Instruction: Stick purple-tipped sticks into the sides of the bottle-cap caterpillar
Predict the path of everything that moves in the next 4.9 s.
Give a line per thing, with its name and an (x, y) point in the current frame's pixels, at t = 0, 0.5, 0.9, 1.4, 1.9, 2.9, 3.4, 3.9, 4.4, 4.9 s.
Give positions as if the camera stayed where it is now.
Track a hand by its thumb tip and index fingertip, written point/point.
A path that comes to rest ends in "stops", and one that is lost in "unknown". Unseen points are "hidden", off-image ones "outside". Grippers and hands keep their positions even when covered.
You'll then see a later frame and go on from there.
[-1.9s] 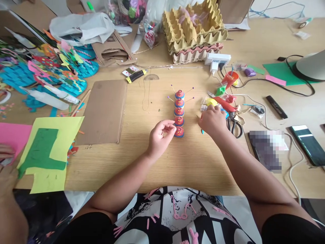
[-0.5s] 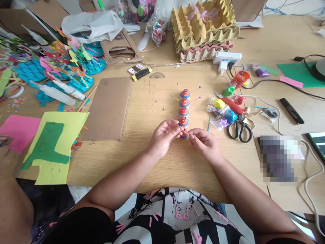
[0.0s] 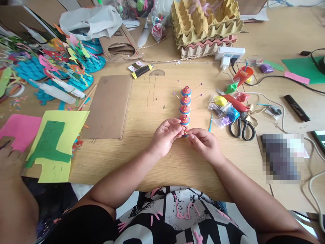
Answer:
left hand: (183, 127)/(179, 123) (184, 129)/(179, 124) (186, 133)/(185, 127) (184, 131)/(184, 130) (184, 129)/(186, 129) (185, 130)/(185, 130) (180, 125)/(185, 128) (184, 129)/(184, 130) (183, 128)/(185, 129) (188, 134)/(187, 131)

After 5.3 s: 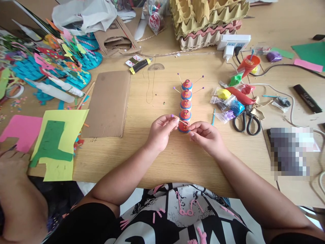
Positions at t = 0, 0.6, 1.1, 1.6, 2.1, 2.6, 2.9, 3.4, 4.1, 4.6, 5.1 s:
purple-tipped wooden stick: (181, 121) (185, 127) (186, 146) (189, 140) (191, 142) (188, 136) (189, 134) (187, 136) (190, 133) (187, 137) (190, 132)
red utility knife: (241, 96) (241, 96) (241, 96) (241, 96) (239, 93) (251, 82) (221, 117) (206, 136) (221, 125) (207, 137) (220, 126)
left hand: (180, 119)/(176, 120) (187, 129)/(186, 127) (191, 141)/(188, 147) (192, 139)/(189, 142) (194, 140)/(192, 144) (191, 133)/(189, 137) (192, 131)/(189, 135) (192, 131)/(187, 135) (192, 131)/(189, 136) stops
right hand: (189, 133)/(189, 130) (191, 131)/(192, 136) (194, 142)/(198, 145) (207, 119)/(205, 127) (239, 98)/(236, 94) (238, 90)/(247, 88) (218, 119)/(215, 118) (196, 140)/(205, 138) (211, 125)/(220, 130) (198, 140)/(207, 140) (209, 126)/(218, 131)

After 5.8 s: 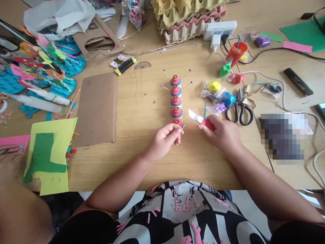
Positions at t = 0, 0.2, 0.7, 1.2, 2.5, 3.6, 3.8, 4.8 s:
purple-tipped wooden stick: (182, 129) (179, 133) (180, 134) (181, 130) (179, 136) (185, 145) (181, 138) (180, 134)
red utility knife: (207, 123) (199, 133) (200, 132) (206, 124) (201, 133) (203, 134) (200, 133) (213, 118)
left hand: (181, 128)/(182, 134) (180, 128)/(181, 133) (180, 128)/(181, 134) (180, 128)/(181, 134) (182, 130)/(178, 136) (190, 139)/(188, 145) (184, 132)/(184, 138) (182, 130)/(182, 136)
right hand: (197, 125)/(207, 128) (190, 136)/(200, 134) (190, 136)/(201, 134) (195, 127)/(206, 130) (192, 137)/(200, 135) (191, 139)/(194, 140) (193, 138)/(195, 137) (203, 119)/(213, 126)

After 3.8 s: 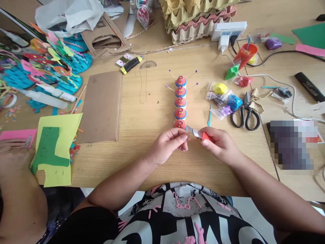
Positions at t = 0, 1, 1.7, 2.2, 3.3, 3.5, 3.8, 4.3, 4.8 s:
purple-tipped wooden stick: (184, 140) (184, 137) (185, 137) (184, 138) (185, 136) (185, 136) (182, 133) (181, 135) (175, 121)
red utility knife: (205, 137) (218, 122) (212, 126) (205, 137) (226, 113) (247, 98) (240, 88) (242, 93) (242, 93)
left hand: (187, 135)/(188, 140) (185, 133)/(185, 138) (186, 133)/(186, 139) (187, 133)/(185, 140) (189, 133)/(186, 138) (188, 133)/(185, 137) (187, 132)/(184, 135) (186, 133)/(184, 136) (180, 128)/(179, 120)
right hand: (197, 142)/(198, 140) (207, 122)/(217, 130) (201, 129)/(211, 134) (197, 138)/(206, 140) (218, 117)/(224, 110) (237, 100)/(241, 98) (229, 92)/(236, 91) (183, 134)/(185, 133) (185, 120)/(188, 125)

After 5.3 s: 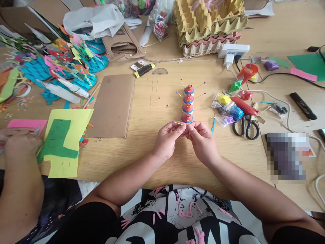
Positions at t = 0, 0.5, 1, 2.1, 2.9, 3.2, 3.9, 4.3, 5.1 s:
purple-tipped wooden stick: (180, 123) (170, 114) (178, 103) (180, 107) stops
left hand: (187, 125)/(185, 127) (175, 115)/(171, 117) (180, 102)/(177, 104) (181, 106)/(179, 106) (179, 107)/(178, 107) (180, 107)/(179, 107) stops
right hand: (188, 125)/(189, 129) (194, 114)/(195, 110) (189, 112)/(190, 105) stops

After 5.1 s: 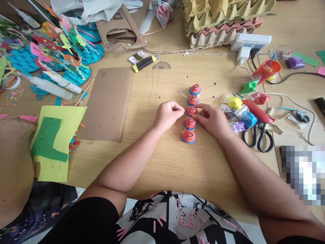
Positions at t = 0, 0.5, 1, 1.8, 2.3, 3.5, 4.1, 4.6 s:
left hand: (182, 112)/(182, 112) (183, 111)/(182, 112) (184, 112)/(183, 113) (183, 109)/(183, 110) (182, 112)/(180, 104) (172, 105)/(165, 94) stops
right hand: (193, 115)/(192, 107) (192, 115)/(192, 107) (193, 116)/(192, 107) (193, 114)/(192, 106) (194, 114)/(193, 105) (286, 65)/(286, 63) unknown

